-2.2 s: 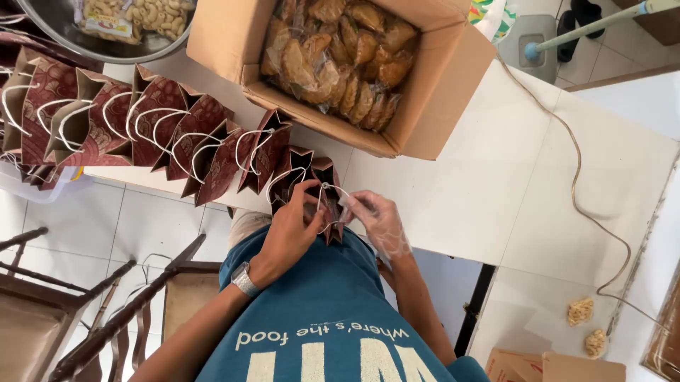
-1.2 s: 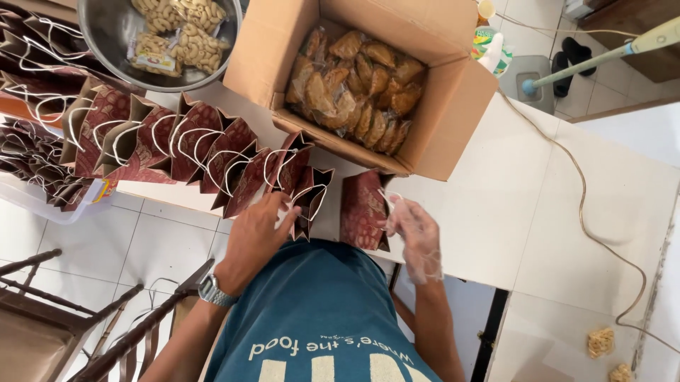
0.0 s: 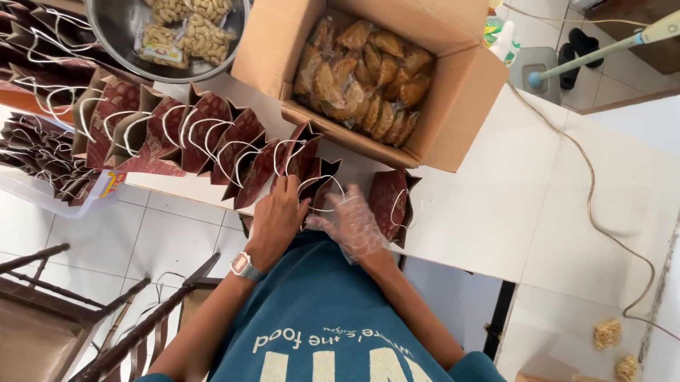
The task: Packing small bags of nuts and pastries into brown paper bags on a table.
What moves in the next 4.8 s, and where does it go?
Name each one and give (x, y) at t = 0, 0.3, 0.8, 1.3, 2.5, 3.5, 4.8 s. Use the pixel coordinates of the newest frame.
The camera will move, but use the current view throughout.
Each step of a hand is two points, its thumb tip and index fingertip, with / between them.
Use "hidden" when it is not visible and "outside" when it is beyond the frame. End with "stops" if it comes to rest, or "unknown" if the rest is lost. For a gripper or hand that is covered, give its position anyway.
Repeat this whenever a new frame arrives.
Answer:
maroon patterned paper bag: (321, 191) (321, 194) (310, 201) (319, 203) (323, 185) (330, 199) (331, 205)
small clear packet of cashews: hidden hidden hidden hidden (321, 189) (303, 181) (263, 201)
left hand: (309, 202)/(297, 192) (299, 194)/(296, 192) (292, 201)/(292, 186) (288, 201)/(288, 196) (320, 200)/(315, 191) (320, 205)/(306, 183) (277, 216)/(255, 196)
right hand: (313, 223)/(328, 198) (318, 203)/(334, 207) (302, 197)/(306, 192) (320, 213)/(326, 217) (317, 197)/(314, 170) (338, 75)/(344, 60) (322, 231)/(326, 223)

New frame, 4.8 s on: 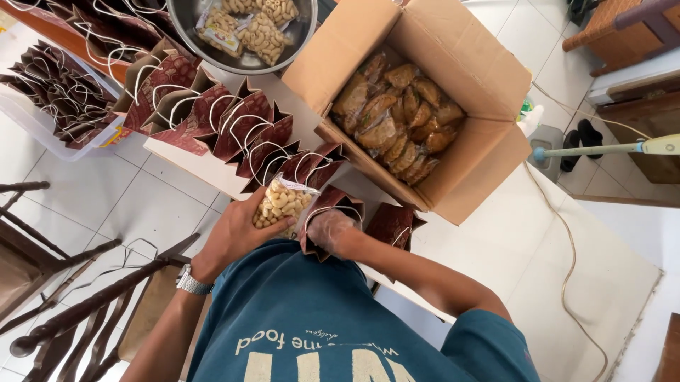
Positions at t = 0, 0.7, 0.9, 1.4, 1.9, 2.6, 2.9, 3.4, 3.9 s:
small clear packet of cashews: (284, 206) (285, 203) (286, 210) (327, 217) (326, 213) (312, 223) hidden hidden hidden
left hand: (294, 224)/(277, 199) (298, 226)/(280, 198) (302, 228)/(283, 193) (326, 239)/(330, 204) (314, 217)/(305, 209) (303, 220)/(302, 214) (303, 218)/(304, 216) (319, 215)/(315, 206) (337, 219)/(337, 212)
right hand: (316, 243)/(323, 237) (290, 228)/(302, 232) (292, 225)/(305, 233) (348, 249)/(339, 190) (344, 221)/(341, 209) (315, 225)/(317, 224) (316, 227)/(318, 231) (357, 226)/(373, 222) (350, 224)/(345, 213)

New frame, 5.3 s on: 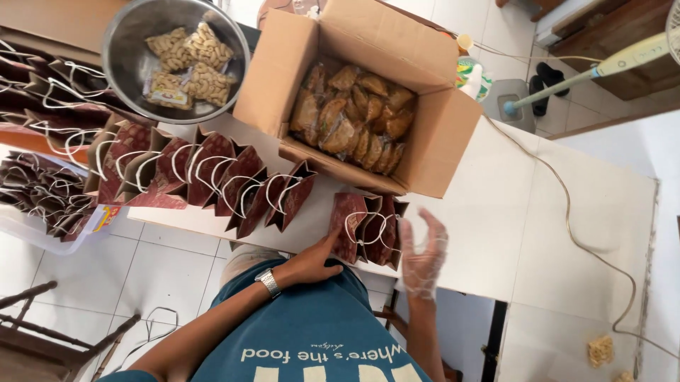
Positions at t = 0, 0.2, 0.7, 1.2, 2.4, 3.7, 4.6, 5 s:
maroon patterned paper bag: (352, 225) (340, 221) (310, 207) (329, 193) stops
maroon patterned paper bag: (290, 195) (290, 195) (290, 195) (286, 192) (292, 192) (274, 178) (274, 178) (297, 205)
small clear packet of cashews: hidden hidden hidden hidden (281, 191) (275, 163) (214, 140) (214, 140)
left hand: (346, 268)/(340, 223) (314, 268)/(321, 246) (137, 224)/(170, 206) (93, 182)/(115, 174) (266, 194)/(265, 193) (274, 179)/(270, 150) (219, 151)/(207, 131) (218, 150)/(207, 129)
right hand: (404, 220)/(419, 209) (400, 199)/(411, 185) (312, 196)/(315, 186) (272, 194)/(283, 190) (312, 204)/(300, 176) (312, 131)/(315, 121) (318, 137)/(329, 128) (297, 215)/(301, 216)

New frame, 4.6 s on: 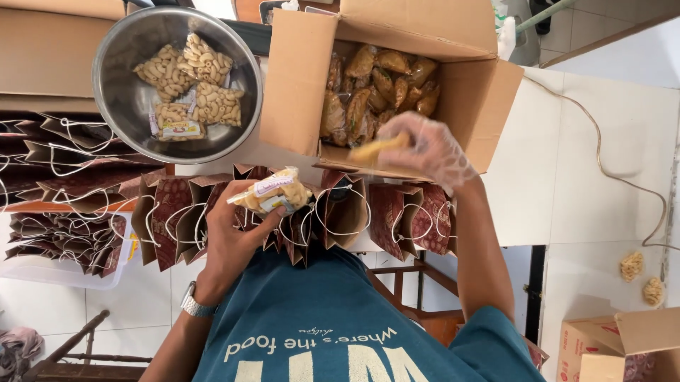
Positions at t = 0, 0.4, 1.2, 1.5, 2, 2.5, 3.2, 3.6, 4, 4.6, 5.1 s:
maroon patterned paper bag: (342, 210) (339, 209) (340, 209) (347, 221) (344, 215) (339, 211) (338, 209) (340, 211) (350, 220) (360, 234) (361, 230)
small clear packet of cashews: (274, 193) (276, 194) (295, 201) (311, 209) (356, 202) (334, 220) (333, 219) hidden hidden hidden hidden
left hand: (285, 206)/(267, 188) (285, 206)/(267, 187) (301, 215)/(288, 195) (315, 225)/(306, 201) (331, 211)/(317, 190) (326, 208)/(315, 197) (324, 203)/(316, 202) (331, 218)/(326, 218) (301, 219)/(311, 211) (295, 232)/(279, 225) (273, 231)/(273, 225)
right hand: (375, 160)/(382, 146) (340, 218)/(344, 218) (336, 214)/(335, 209) (354, 201)/(354, 201) (350, 214)/(366, 188) (342, 218)/(347, 211) (350, 211)/(359, 212) (329, 231)/(333, 211) (357, 225)/(369, 200) (372, 224)/(390, 205) (333, 226)/(333, 205)

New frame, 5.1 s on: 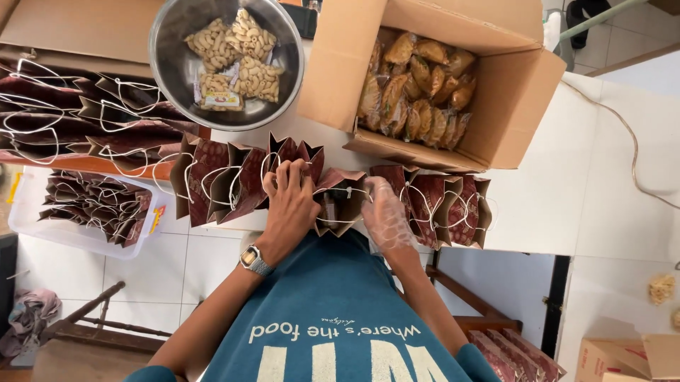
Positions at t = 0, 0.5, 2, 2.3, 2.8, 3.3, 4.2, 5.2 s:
small clear packet of cashews: hidden hidden (333, 208) (333, 208) (335, 203) (337, 198) (347, 199) (279, 224)
left hand: (305, 200)/(307, 193) (332, 211)/(330, 207) (324, 205)/(315, 208) (332, 210)/(329, 216) (336, 212)/(337, 223) (334, 202)/(328, 195) (344, 180)/(356, 178) (269, 195)/(287, 195)
right hand: (362, 204)/(364, 183) (352, 206)/(349, 192) (382, 189)/(377, 175) (382, 192)/(377, 181) (387, 194)/(383, 183) (390, 183)/(386, 174) (339, 245)/(336, 236) (374, 99)/(387, 82)

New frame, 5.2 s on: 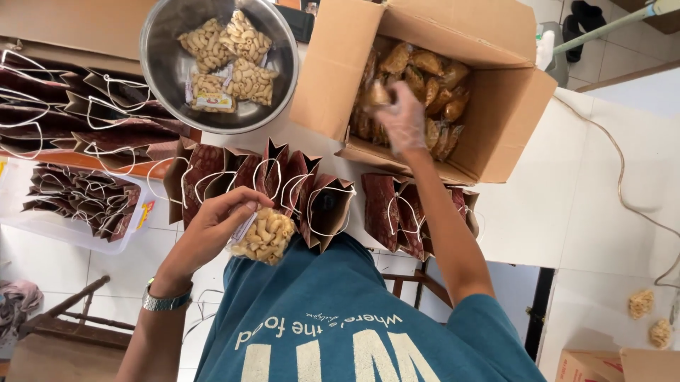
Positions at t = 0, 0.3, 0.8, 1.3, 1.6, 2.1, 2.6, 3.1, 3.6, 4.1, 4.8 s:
small clear packet of cashews: (262, 235) (247, 227) (244, 253) (244, 263) (247, 259) (246, 252) (251, 248) (249, 254) (254, 252) (251, 252) (262, 251)
plastic-wrapped golden pastry: (377, 97) (396, 125) hidden hidden hidden hidden hidden hidden hidden hidden hidden
plastic-wrapped golden pastry: hidden hidden hidden hidden hidden (385, 118) (357, 192) hidden hidden hidden hidden
left hand: (254, 205)/(272, 205) (241, 210)/(256, 206) (250, 226)/(261, 233) (249, 238)/(259, 244) (251, 234)/(262, 240) (247, 229)/(260, 234) (254, 223)/(265, 228) (251, 230)/(261, 235) (259, 228)/(267, 234) (257, 228)/(265, 235) (263, 226)/(272, 231)
right hand: (366, 108)/(380, 92) (400, 131)/(413, 104) (298, 198)/(294, 195) (302, 208)/(303, 206) (314, 209)/(316, 205) (380, 125)/(396, 117) (362, 189)/(346, 181) (333, 203)/(334, 203) (329, 213)/(333, 218) (340, 192)/(339, 193) (335, 189)/(329, 185)

